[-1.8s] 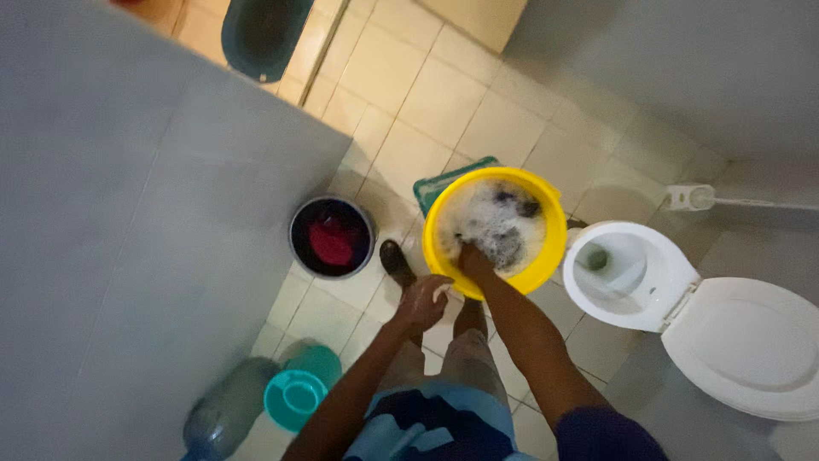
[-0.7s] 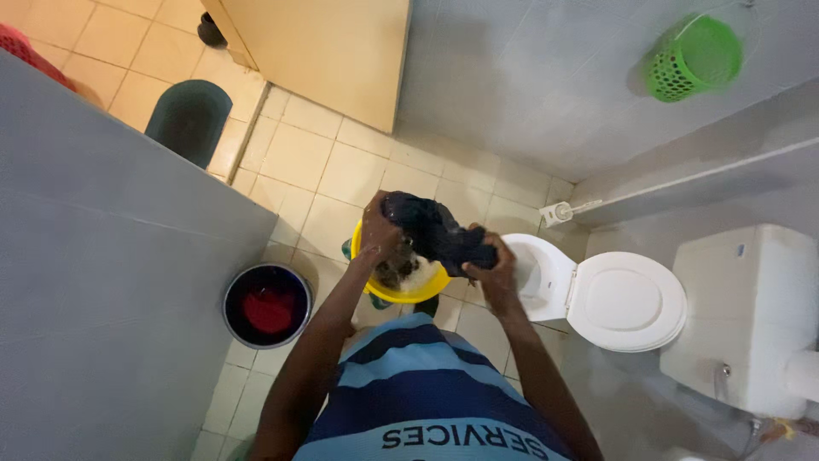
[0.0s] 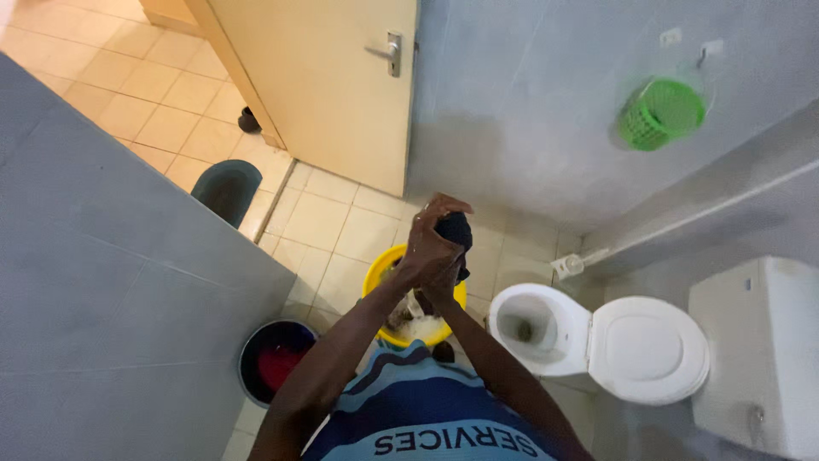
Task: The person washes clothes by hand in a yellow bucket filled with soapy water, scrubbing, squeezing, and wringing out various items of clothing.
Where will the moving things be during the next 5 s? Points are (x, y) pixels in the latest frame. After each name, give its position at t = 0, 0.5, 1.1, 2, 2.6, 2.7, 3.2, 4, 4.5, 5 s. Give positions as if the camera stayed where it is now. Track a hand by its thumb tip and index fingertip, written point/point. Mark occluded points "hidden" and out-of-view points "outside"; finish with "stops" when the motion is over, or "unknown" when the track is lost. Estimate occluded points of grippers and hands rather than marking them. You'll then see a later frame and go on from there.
dark navy garment: (454, 238) (406, 227) (431, 237) (425, 261) (433, 295) (433, 293) (414, 273) (424, 299) (432, 288) (426, 283)
left hand: (454, 238)/(467, 210) (356, 225)/(348, 190) (451, 276)/(415, 201) (426, 265)/(449, 262) (444, 288)/(451, 289) (449, 291)/(452, 294) (438, 273)/(416, 256) (399, 294)/(437, 297) (448, 316)/(439, 313) (422, 296)/(392, 273)
right hand: (407, 262)/(435, 240) (445, 238)/(457, 218) (441, 204)/(433, 192) (451, 224)/(408, 214) (420, 251)/(428, 242) (415, 250)/(426, 245) (415, 235)/(422, 238) (422, 264)/(400, 243) (402, 268)/(411, 252) (423, 245)/(428, 243)

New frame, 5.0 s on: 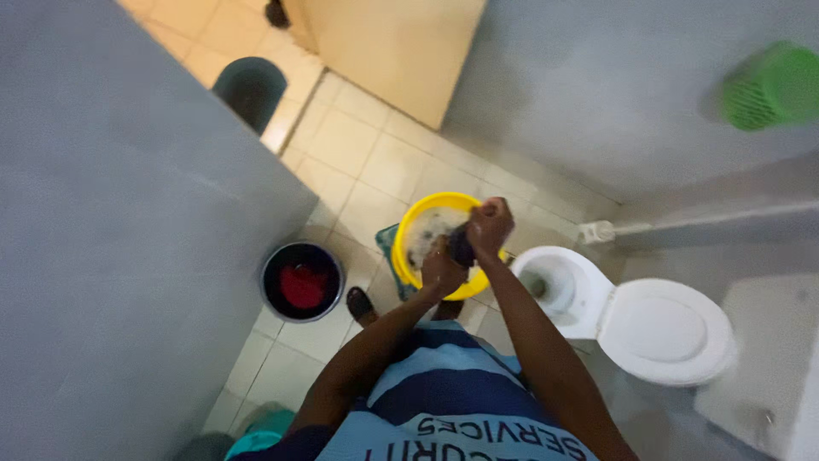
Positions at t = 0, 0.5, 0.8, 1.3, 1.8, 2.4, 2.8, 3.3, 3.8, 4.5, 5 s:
dark navy garment: (462, 245) (336, 263) (312, 260) stops
black garment: hidden hidden hidden hidden (435, 226) (440, 256) (447, 246) (456, 245) (474, 225) (451, 233) (447, 242)
left hand: (467, 261)/(439, 233) (343, 278)/(330, 274) (321, 268)/(340, 259) (420, 267)/(418, 265) (425, 244)/(436, 248) (423, 248)/(418, 249) (451, 247)/(447, 238) (421, 240)/(422, 236) (428, 191)/(430, 194) (463, 235)/(468, 241) (474, 219)/(470, 223)
right hand: (477, 208)/(483, 207) (474, 252)/(470, 251) (463, 264)/(460, 263) (454, 237)/(460, 212) (433, 241)/(436, 252) (501, 249)/(500, 243) (457, 242)/(465, 227) (504, 225)/(508, 225) (549, 214)/(549, 216) (463, 243)/(475, 264) (459, 225)/(460, 225)

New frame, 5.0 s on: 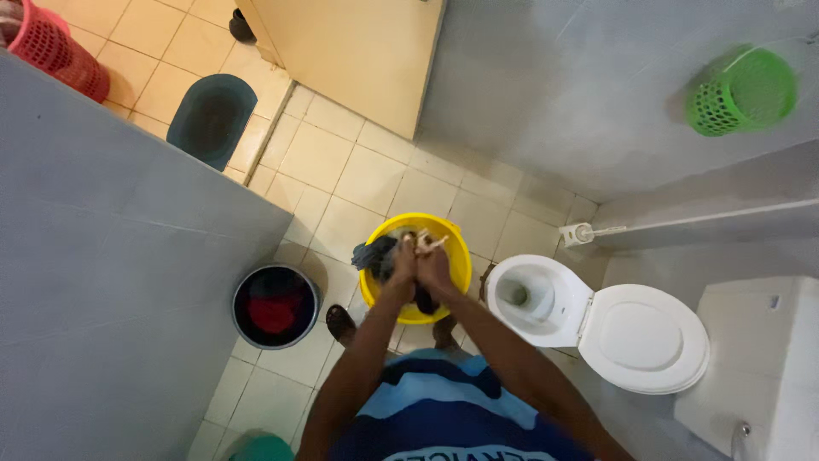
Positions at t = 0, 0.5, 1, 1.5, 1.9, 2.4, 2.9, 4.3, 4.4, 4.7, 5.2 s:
black garment: (403, 266) (416, 269) (436, 286) (420, 272) (410, 247) (420, 287) (419, 255) (454, 262) (450, 258) (461, 249) (422, 258)
left hand: (430, 241)/(427, 244) (424, 256)/(419, 250) (370, 259)/(362, 253) (407, 285)/(401, 270) (406, 301)/(403, 293) (429, 266)/(427, 268) (415, 245)/(418, 249) (428, 300)/(429, 264) (404, 292)/(397, 265) (369, 252)/(369, 231) (413, 285)/(411, 251)
right hand: (415, 247)/(417, 247) (412, 234)/(414, 231) (454, 289)/(466, 281) (425, 284)/(428, 269) (404, 254)/(409, 250) (413, 256)/(416, 267) (399, 275)/(404, 276) (503, 203)/(494, 200) (529, 205)/(521, 202) (576, 235)/(570, 235) (431, 269)/(437, 261)

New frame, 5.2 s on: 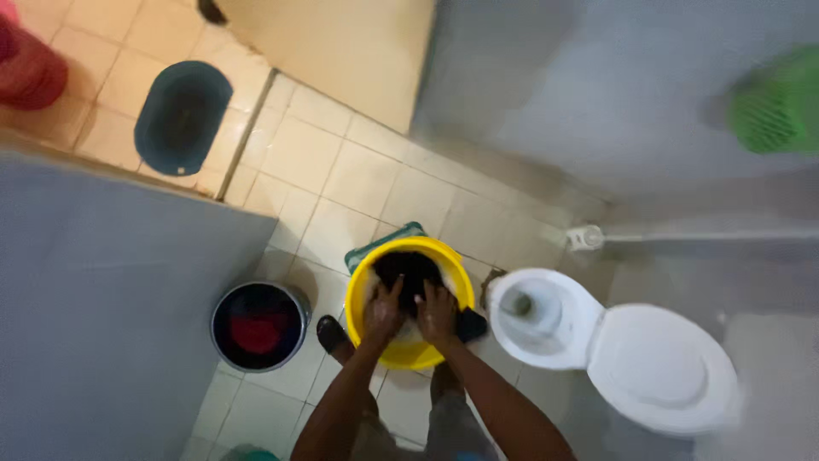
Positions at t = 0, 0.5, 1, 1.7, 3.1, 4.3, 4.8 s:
black garment: (412, 279) (430, 296) (396, 286) (404, 285) (409, 293) (416, 338) (392, 334)
left hand: (402, 308)/(400, 273) (409, 305)/(404, 288) (384, 287)/(380, 280) (399, 281)/(401, 265) (399, 280)/(406, 283) (397, 328)/(382, 317) (399, 325)/(394, 311)
right hand: (422, 292)/(429, 282) (419, 290)/(426, 288) (404, 292)/(423, 291) (400, 302)/(407, 295) (373, 314)/(387, 303) (494, 280)/(480, 282) (424, 303)/(416, 286)

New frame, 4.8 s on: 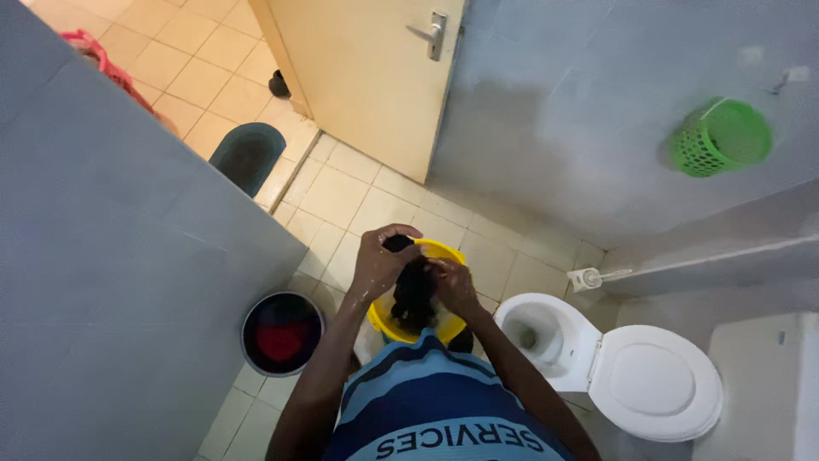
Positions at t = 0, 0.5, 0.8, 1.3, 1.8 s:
black garment: (412, 284) (406, 282) (416, 266) (415, 250) (408, 259)
left hand: (422, 248)/(419, 241) (367, 258)/(367, 249) (354, 257)/(353, 242) (283, 232)/(281, 212) (290, 229)/(299, 227)
right hand: (436, 276)/(429, 264) (430, 287)/(448, 259) (482, 247)/(498, 232) (551, 223)/(555, 208) (533, 248)/(523, 225)

